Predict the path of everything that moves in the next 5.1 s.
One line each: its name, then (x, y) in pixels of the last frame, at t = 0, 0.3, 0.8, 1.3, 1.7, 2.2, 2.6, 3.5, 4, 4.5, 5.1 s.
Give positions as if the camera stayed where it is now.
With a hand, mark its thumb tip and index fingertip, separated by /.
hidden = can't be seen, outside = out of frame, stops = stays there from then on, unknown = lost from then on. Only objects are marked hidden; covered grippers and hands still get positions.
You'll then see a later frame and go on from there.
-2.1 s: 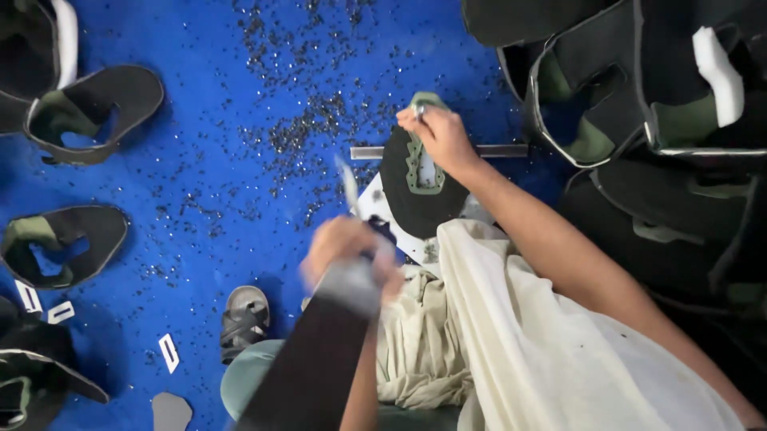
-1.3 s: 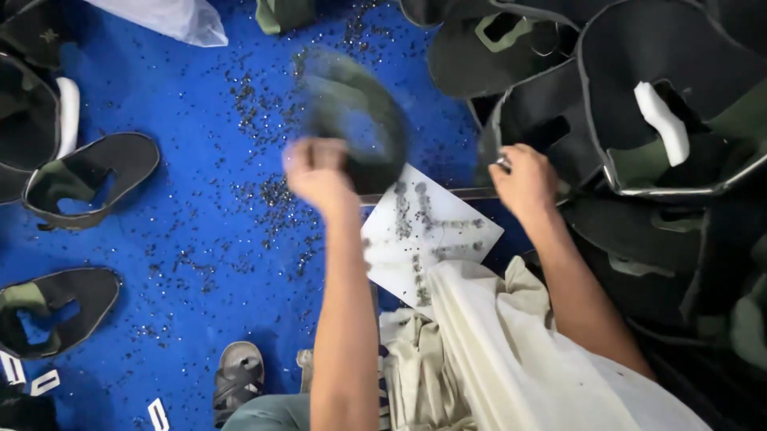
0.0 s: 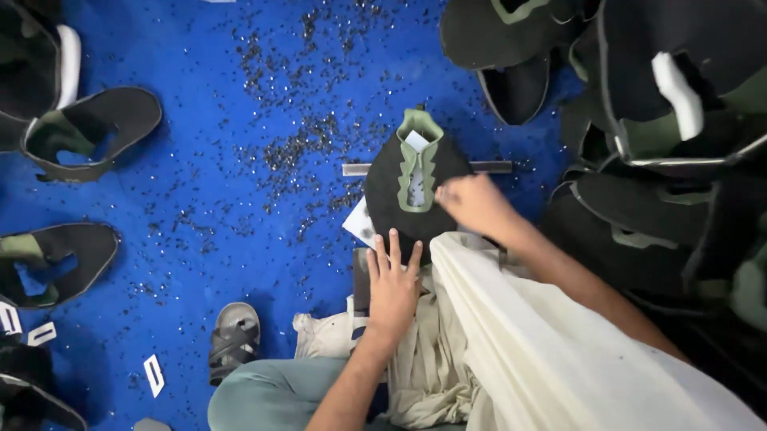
flat metal striking bar with cloth-wrapped handle: (361, 287) (370, 285) (318, 261) (383, 255) (367, 326) (332, 326) (404, 245) (330, 218) (383, 248) (320, 391) (309, 380)
small metal hole punch: (441, 194) (426, 174) (425, 187) (437, 166) (428, 192) (429, 158) (434, 163) (430, 132) (472, 111) (399, 181) (405, 162)
left hand: (418, 280)/(418, 242) (389, 328)/(349, 297) (367, 348)/(304, 295) (403, 308)/(381, 298) (414, 297)/(387, 287) (402, 336)/(349, 326) (413, 290)/(389, 279) (391, 295)/(347, 292) (401, 289)/(378, 280) (376, 370)/(324, 358) (382, 340)/(341, 336)
right hand: (445, 202)/(445, 197) (421, 183)/(417, 180) (421, 195)/(410, 189) (429, 170)/(424, 176) (424, 190)/(413, 187) (427, 155)/(422, 156) (428, 165)/(420, 167) (425, 130)/(420, 134) (463, 115)/(449, 121) (396, 189)/(390, 189) (399, 173)/(394, 174)

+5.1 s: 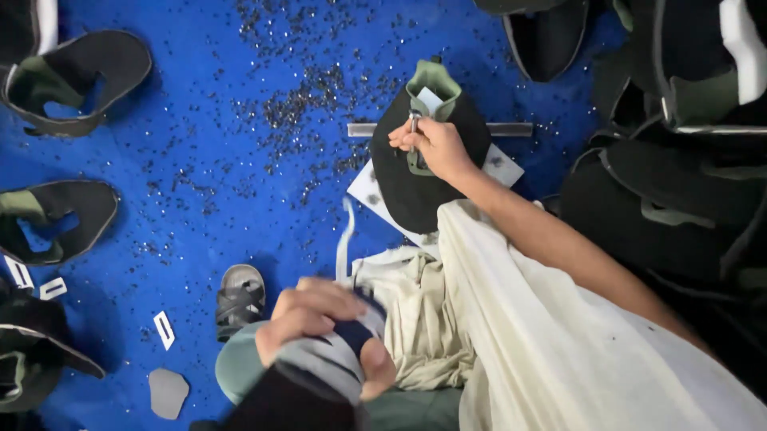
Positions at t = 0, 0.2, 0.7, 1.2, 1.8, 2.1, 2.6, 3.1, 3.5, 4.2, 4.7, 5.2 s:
flat metal striking bar with cloth-wrapped handle: (300, 389) (398, 204) (331, 350) (300, 368) (283, 346) (382, 188) (376, 289) stops
small metal hole punch: (415, 126) (415, 127) (415, 131) (420, 94) (425, 79) (428, 90) (483, 110) (577, 60) (490, 136) (510, 134) (520, 134) (514, 140)
black shoe upper with green trim: (425, 153) (425, 153) (425, 153) (425, 153) (425, 153) (425, 153) (420, 131) hidden hidden hidden hidden hidden
black shoe upper with green trim: (527, 5) (527, 5) (527, 5) (527, 5) (527, 5) (527, 5) (527, 5) outside (412, 174) (423, 153) (435, 148) (433, 147)
left hand: (385, 322)/(342, 317) (404, 256)/(380, 247) (397, 265)/(365, 255) (396, 308)/(339, 295) (384, 267)/(345, 263) (398, 243)/(370, 228) (388, 130)/(360, 116) (366, 214)/(337, 191) (372, 210)/(374, 179) (397, 212)/(423, 182) (389, 188)/(373, 154) (395, 192)/(381, 139)
right hand: (408, 137)/(402, 139) (411, 148)/(398, 144) (410, 137)/(403, 134) (412, 106)/(408, 107) (415, 86)/(410, 88) (424, 97)/(417, 88) (494, 95)/(480, 93) (567, 24)/(566, 50) (461, 171)/(464, 138) (465, 188)/(447, 154) (512, 132)/(506, 123) (506, 150)/(502, 126)

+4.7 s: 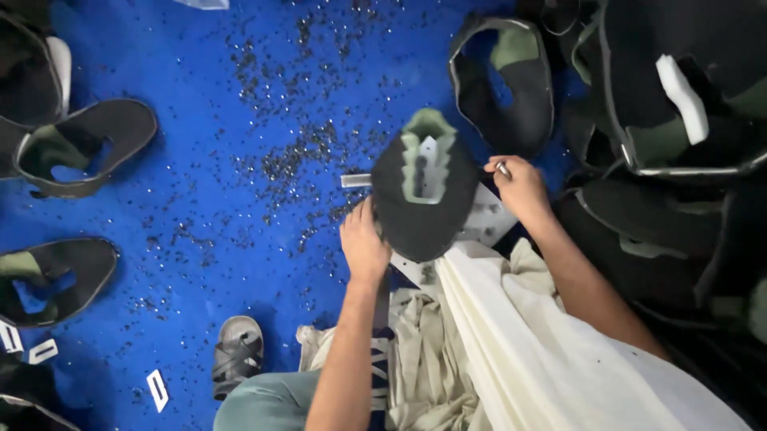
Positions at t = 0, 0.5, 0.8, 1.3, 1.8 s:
flat metal striking bar with cloth-wrapped handle: (380, 335) (380, 335) (380, 335) (380, 335) (382, 310)
small metal hole punch: (503, 171) (498, 178) (482, 188) (456, 204) (431, 177)
black shoe upper with green trim: (424, 189) (422, 189) (432, 149) (421, 195) (422, 191)
left hand: (383, 228)/(366, 196) (389, 232)/(373, 183) (401, 189)/(421, 155) (434, 275)/(427, 232) (394, 343)/(355, 307)
right hand: (496, 170)/(489, 162) (491, 187)/(485, 165) (466, 161)/(453, 129) (460, 205)/(441, 186) (424, 186)/(422, 186)

